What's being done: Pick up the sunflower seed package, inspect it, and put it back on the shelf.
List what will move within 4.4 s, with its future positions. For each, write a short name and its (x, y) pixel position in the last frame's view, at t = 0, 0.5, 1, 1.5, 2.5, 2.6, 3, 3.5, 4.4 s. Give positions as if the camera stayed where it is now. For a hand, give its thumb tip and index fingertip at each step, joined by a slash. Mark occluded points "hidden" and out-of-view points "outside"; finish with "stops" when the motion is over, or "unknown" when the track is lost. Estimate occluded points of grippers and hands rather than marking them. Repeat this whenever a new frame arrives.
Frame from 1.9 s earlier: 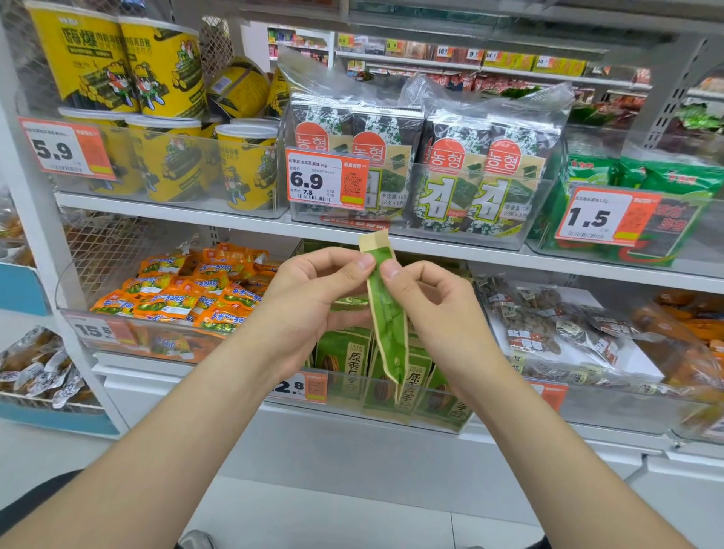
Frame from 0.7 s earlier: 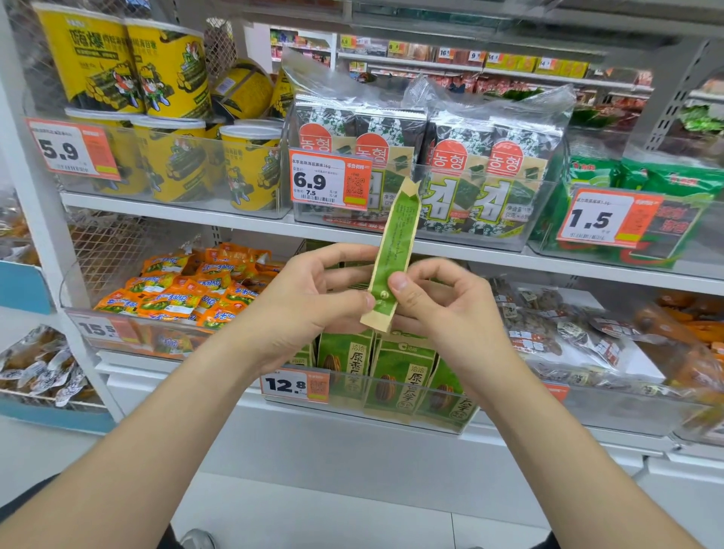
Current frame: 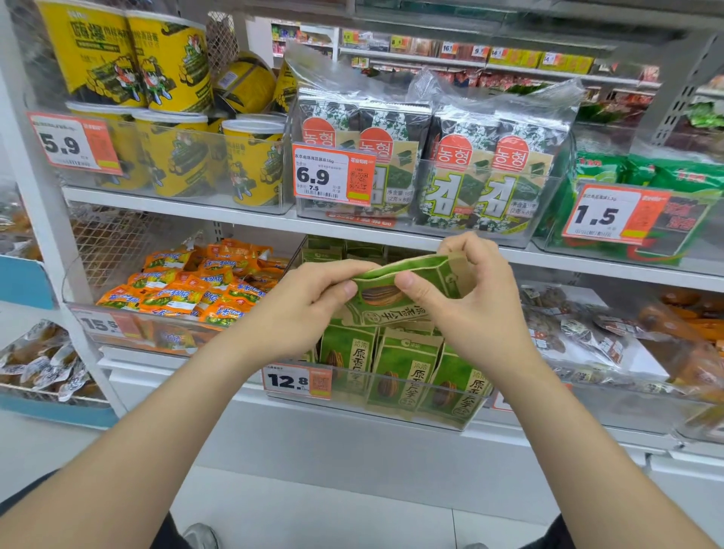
green sunflower seed packet: (407, 289) (416, 280) (375, 300) (353, 322) hidden hidden hidden hidden hidden
green sunflower seed packet: hidden hidden hidden (358, 295) (354, 306) (351, 307) (407, 255) (398, 306) (376, 300)
left hand: (349, 286)/(383, 271) (343, 320)/(356, 313) (339, 340)/(339, 340) (343, 326)/(344, 319) (341, 324)/(349, 325) (344, 335)/(354, 335) (330, 322)/(351, 322) (393, 276)/(394, 266) (388, 257)/(390, 265)
right hand: (400, 275)/(435, 263) (433, 270)/(444, 258) (386, 279)/(384, 259) (374, 322)/(339, 324) (364, 287)/(364, 286) (362, 287)/(362, 284) (460, 225)/(457, 218) (436, 232)/(423, 241) (409, 247)/(388, 262)

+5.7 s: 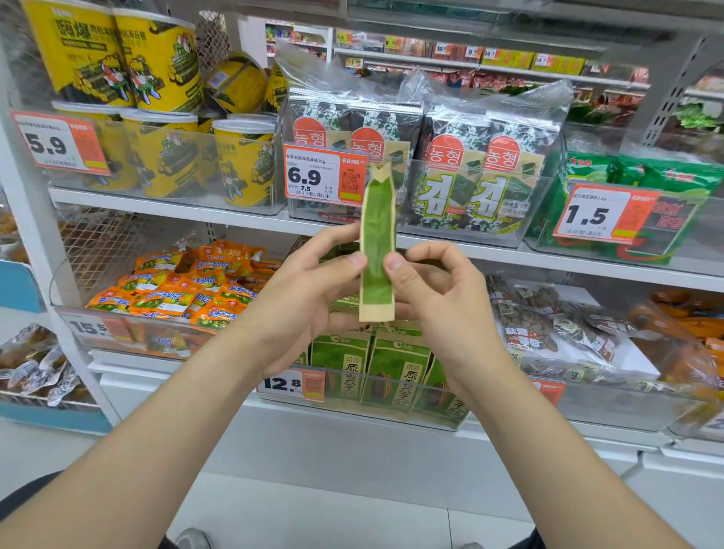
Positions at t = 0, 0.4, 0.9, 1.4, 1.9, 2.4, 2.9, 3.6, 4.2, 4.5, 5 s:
green sunflower seed packet: (378, 241) (372, 256) (375, 251) (379, 254) (367, 314) (372, 321) (381, 341) (401, 252) (344, 311) (346, 316) hidden
left hand: (362, 261)/(376, 235) (351, 264)/(370, 257) (372, 264)/(360, 276) (379, 286)/(370, 277) (371, 263)/(376, 274) (373, 272)/(381, 280) (380, 297)/(372, 293) (335, 337)/(334, 339) (310, 333)/(322, 335) (318, 314)/(323, 319) (336, 328)/(335, 313)
right hand: (390, 262)/(401, 261) (413, 256)/(405, 237) (389, 277)/(389, 280) (394, 278)/(389, 280) (386, 264)/(390, 274) (398, 270)/(387, 273) (392, 268)/(415, 274) (433, 249)/(443, 231) (361, 287)/(350, 280) (362, 292)/(342, 292) (367, 291)/(350, 285)

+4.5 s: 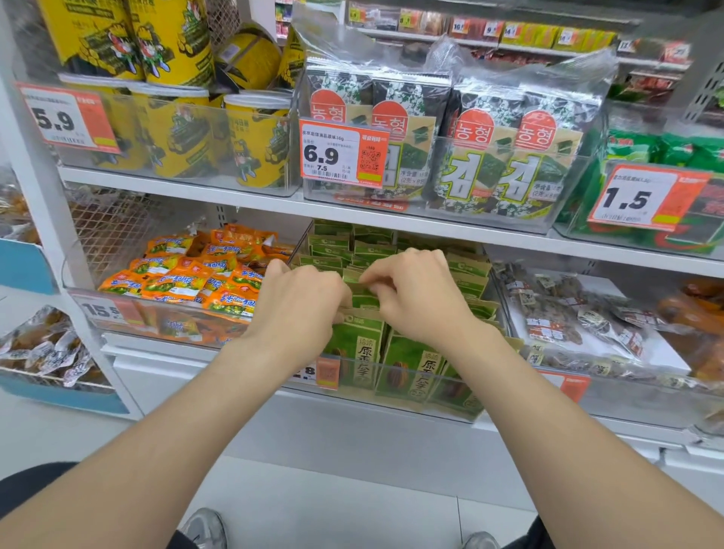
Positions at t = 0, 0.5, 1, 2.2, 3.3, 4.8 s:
green sunflower seed packet: hidden (364, 291) (355, 288) (396, 272) (364, 242) (398, 239)
left hand: (334, 301)/(339, 306) (352, 316)/(351, 300) (355, 321)/(354, 296) (391, 219)/(392, 233) (352, 202)/(366, 218) (375, 282)/(387, 234)
right hand: (379, 279)/(358, 278) (384, 278)/(366, 271) (376, 283)/(368, 276) (414, 231)/(409, 215) (370, 292)/(384, 272) (443, 246)/(423, 236)

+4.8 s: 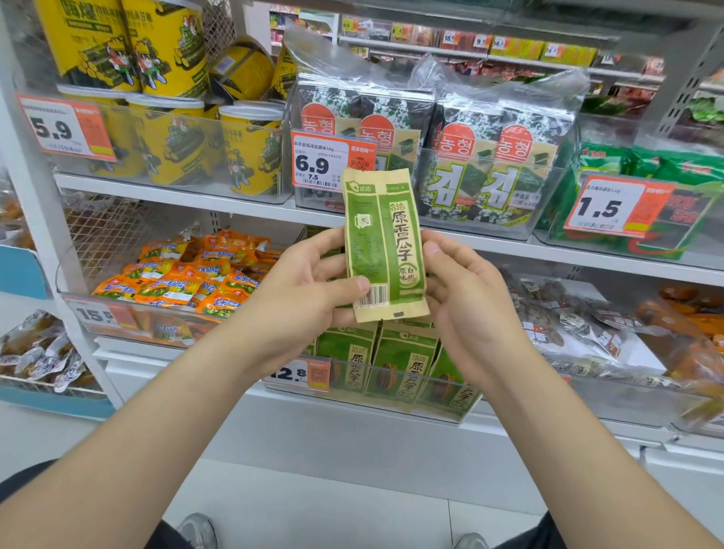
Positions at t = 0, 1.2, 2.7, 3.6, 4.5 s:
green sunflower seed packet: (385, 245) (369, 274) (398, 302) (402, 264) (366, 260)
left hand: (363, 286)/(375, 240) (361, 240)/(360, 246) (373, 276)/(386, 272) (346, 318)/(343, 316) (337, 309)/(347, 310)
right hand: (427, 252)/(409, 242) (378, 297)/(376, 259) (416, 244)/(433, 251) (456, 236)/(449, 222) (400, 239)/(394, 221)

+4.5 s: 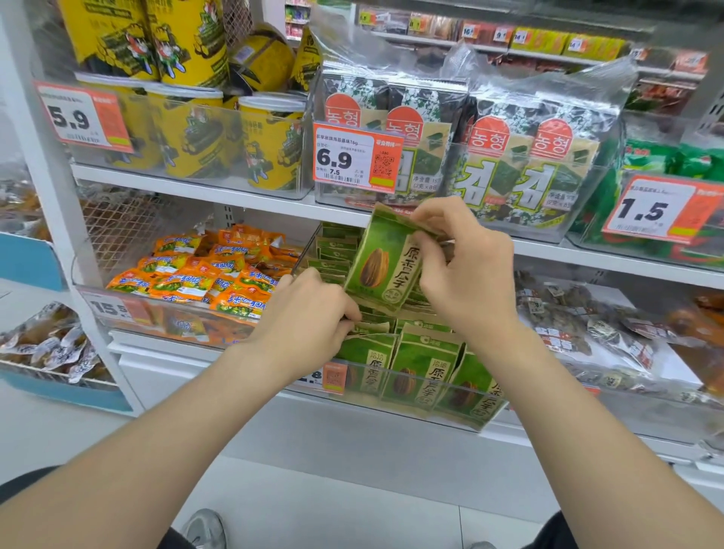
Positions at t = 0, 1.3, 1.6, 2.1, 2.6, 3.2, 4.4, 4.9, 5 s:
green sunflower seed packet: (390, 260) (376, 319) (376, 319) hidden hidden hidden hidden hidden hidden
green sunflower seed packet: hidden (369, 293) (371, 289) (444, 261) (417, 297) (405, 300) (414, 249) (410, 252) (406, 239)
left hand: (355, 311)/(365, 312) (358, 305)/(354, 321) (362, 305)/(354, 313) (339, 257)/(351, 251) (421, 246)/(422, 254) (411, 251)/(411, 261) (399, 278)/(395, 242) (386, 276)/(403, 242) (382, 266)/(396, 236)
right hand: (425, 239)/(420, 220) (386, 284)/(374, 271) (388, 277)/(383, 272) (500, 215)/(510, 196) (434, 240)/(433, 237) (428, 248)/(409, 263) (429, 263)/(412, 284) (453, 251)/(452, 235) (456, 252)/(451, 236)

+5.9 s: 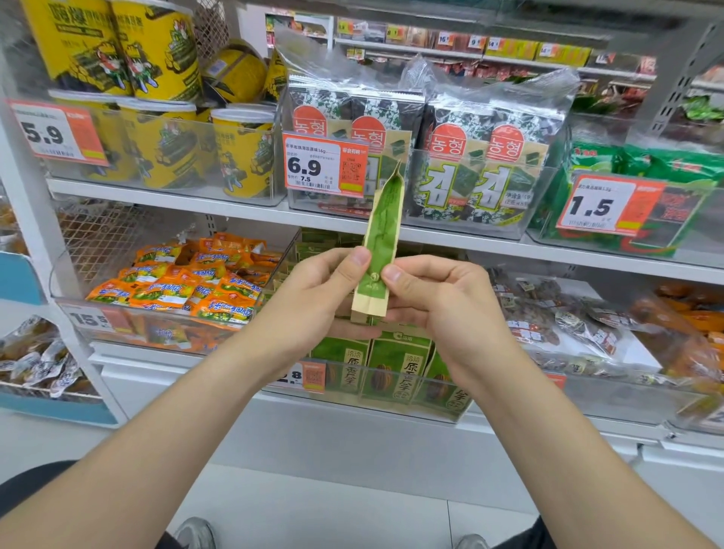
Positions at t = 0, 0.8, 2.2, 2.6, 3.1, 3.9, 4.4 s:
green sunflower seed packet: (380, 243) (370, 316) (413, 230) (382, 240) (356, 289) (346, 306) (344, 310)
left hand: (361, 254)/(382, 268) (371, 263)/(375, 271) (325, 270)/(333, 272) (345, 342)/(335, 319) (342, 319)/(338, 317) (340, 298)/(334, 302) (344, 304)/(329, 286)
right hand: (389, 276)/(382, 279) (399, 264)/(381, 275) (418, 242)/(439, 244) (394, 254)/(417, 230) (356, 287)/(354, 266) (356, 281)/(336, 275) (373, 277)/(355, 273)

